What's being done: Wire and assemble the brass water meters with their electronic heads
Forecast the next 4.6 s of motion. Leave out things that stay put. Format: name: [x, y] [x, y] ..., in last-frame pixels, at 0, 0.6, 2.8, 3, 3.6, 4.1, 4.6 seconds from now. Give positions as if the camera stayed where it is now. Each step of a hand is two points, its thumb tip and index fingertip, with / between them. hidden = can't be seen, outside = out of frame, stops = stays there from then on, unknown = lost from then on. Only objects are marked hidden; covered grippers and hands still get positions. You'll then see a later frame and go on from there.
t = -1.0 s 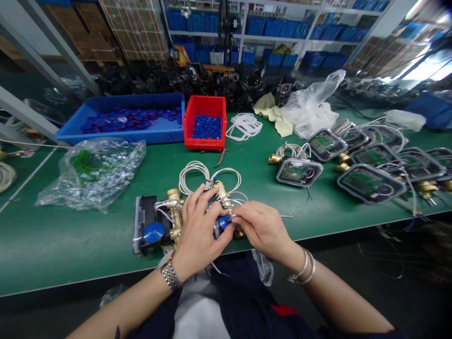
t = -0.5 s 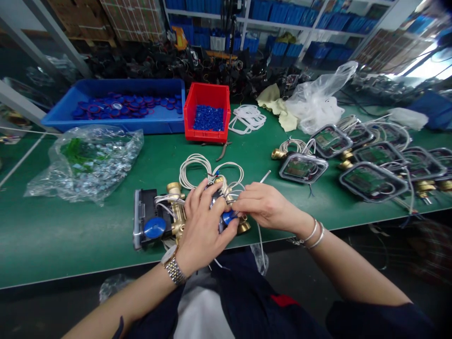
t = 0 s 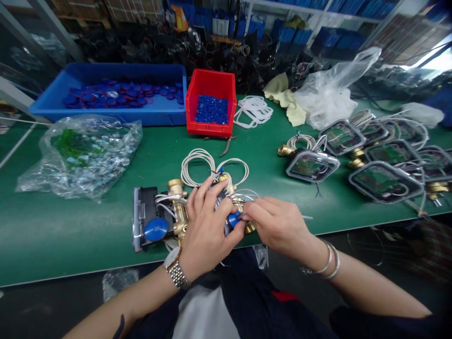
metal hex key: [300, 218] [263, 242] [208, 273] [205, 227] [201, 147] [215, 84] [322, 148]
brass water meter with electronic head: [229, 207] [227, 208] [210, 209] [211, 208] [213, 206] stops
brass water meter with electronic head: [309, 164] [309, 164] [309, 164] [309, 164] [309, 164] [309, 164] [300, 167]
left hand: [240, 220]/[234, 215] [241, 220]/[235, 213] [222, 218]/[217, 215] unknown
right hand: [248, 218]/[248, 223] [248, 215]/[249, 223] outside [11, 255]/[45, 232] [191, 142]/[179, 150] [220, 99]/[218, 108] [311, 151]/[313, 155]

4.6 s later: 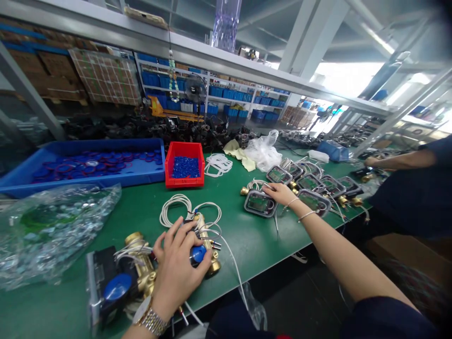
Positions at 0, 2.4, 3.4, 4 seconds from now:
metal hex key: [267, 186] [291, 243] [276, 234] [273, 220]
brass water meter with electronic head: [197, 247] [218, 243] stops
brass water meter with electronic head: [259, 202] [244, 224] stops
round blue cap: hidden [180, 237] [244, 228] [240, 227]
left hand: [207, 249]/[202, 249] [185, 230]/[160, 243] [248, 235]/[249, 221] [247, 232]/[242, 224]
right hand: [261, 190]/[264, 192] [289, 237]/[293, 219] [279, 245]/[270, 244] [280, 227]/[272, 230]

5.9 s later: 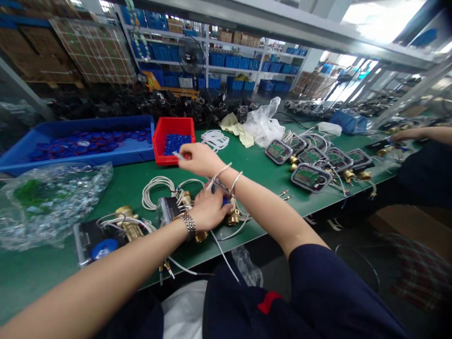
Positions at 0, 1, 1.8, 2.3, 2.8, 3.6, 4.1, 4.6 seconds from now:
metal hex key: [180, 156] [249, 202] [189, 216] [217, 220] [253, 200] [288, 180] [290, 183] [263, 197]
right hand: [183, 165]/[186, 164] [268, 209]/[268, 214] [182, 213]/[176, 220] [203, 244]/[189, 245] unknown

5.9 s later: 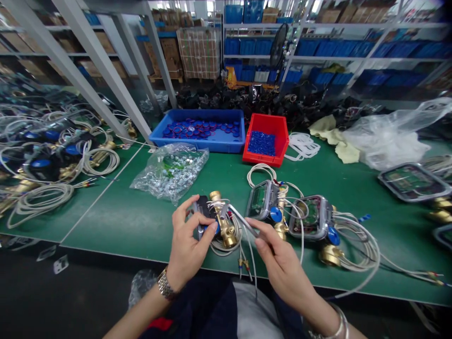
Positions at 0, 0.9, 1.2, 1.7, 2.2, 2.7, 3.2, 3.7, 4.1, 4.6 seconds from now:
metal hex key: [242, 219] [230, 228] [228, 225] [225, 227] [260, 215] [396, 243] [375, 239] [375, 239] [384, 242] [331, 216]
brass water meter with electronic head: [315, 223] [315, 223] [315, 223] [315, 223] [315, 223] [315, 223] [315, 223] [315, 223] [315, 223] [325, 216]
left hand: [212, 223]/[211, 225] [220, 233]/[209, 205] [219, 233]/[209, 204] [219, 233]/[208, 203] [214, 210]/[211, 188] [277, 147]/[275, 143] [275, 145]/[271, 140] [290, 150]/[290, 149] [273, 225]/[272, 217] [287, 219]/[286, 215]
right hand: [257, 241]/[246, 223] [253, 247]/[236, 228] [251, 248]/[234, 228] [251, 248]/[231, 229] [284, 242]/[270, 221] [395, 262]/[382, 251] [383, 255]/[369, 247] [380, 258]/[368, 252] [380, 261]/[376, 255] [326, 229]/[339, 218]

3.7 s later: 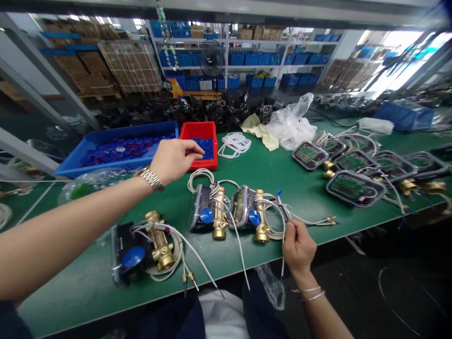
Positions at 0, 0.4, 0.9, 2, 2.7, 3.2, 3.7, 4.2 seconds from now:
metal hex key: [285, 211] [284, 213] [250, 204] [221, 213] [219, 216] [219, 217] [217, 217] [215, 216]
brass water meter with electronic head: [250, 211] [250, 211] [251, 204] [253, 199] stops
round blue cap: [254, 218] [254, 218] [255, 213] [258, 204] stops
left hand: [201, 156]/[202, 155] [182, 235]/[184, 227] [204, 222]/[204, 218] [208, 214]/[207, 214] [205, 213]/[205, 216] [207, 219]/[208, 215] stops
right hand: [289, 225]/[285, 222] [282, 229]/[282, 224] [245, 217]/[257, 203] [235, 231]/[224, 215] [234, 234]/[223, 217] stops

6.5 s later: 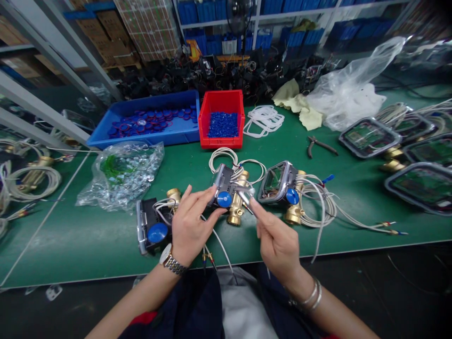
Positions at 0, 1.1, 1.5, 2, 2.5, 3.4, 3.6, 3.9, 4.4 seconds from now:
metal hex key: [246, 198] [302, 169] [270, 177] [273, 177] [273, 178] [332, 207] [335, 212] [325, 222] [335, 227]
brass water meter with electronic head: [230, 192] [236, 197] [222, 203] stops
brass water meter with electronic head: [282, 187] [282, 189] [265, 201] [263, 201] [264, 202] [278, 208] stops
round blue cap: [292, 196] [292, 195] [278, 208] [277, 208] [277, 209] [278, 218] [279, 216] [282, 217] [283, 217]
left hand: [224, 208]/[219, 189] [241, 217]/[240, 173] [226, 145]/[224, 147] [232, 130]/[229, 126] [250, 133]/[244, 136] [288, 217]/[286, 213] [287, 216]/[292, 205] [287, 216]/[292, 200] [284, 216]/[287, 199]
right hand: [259, 222]/[248, 200] [302, 177]/[302, 168] [278, 187]/[272, 177] [279, 186]/[271, 180] [280, 189]/[274, 182] [326, 224]/[329, 207] [330, 228]/[331, 211] [334, 244]/[327, 221] [337, 254]/[335, 227]

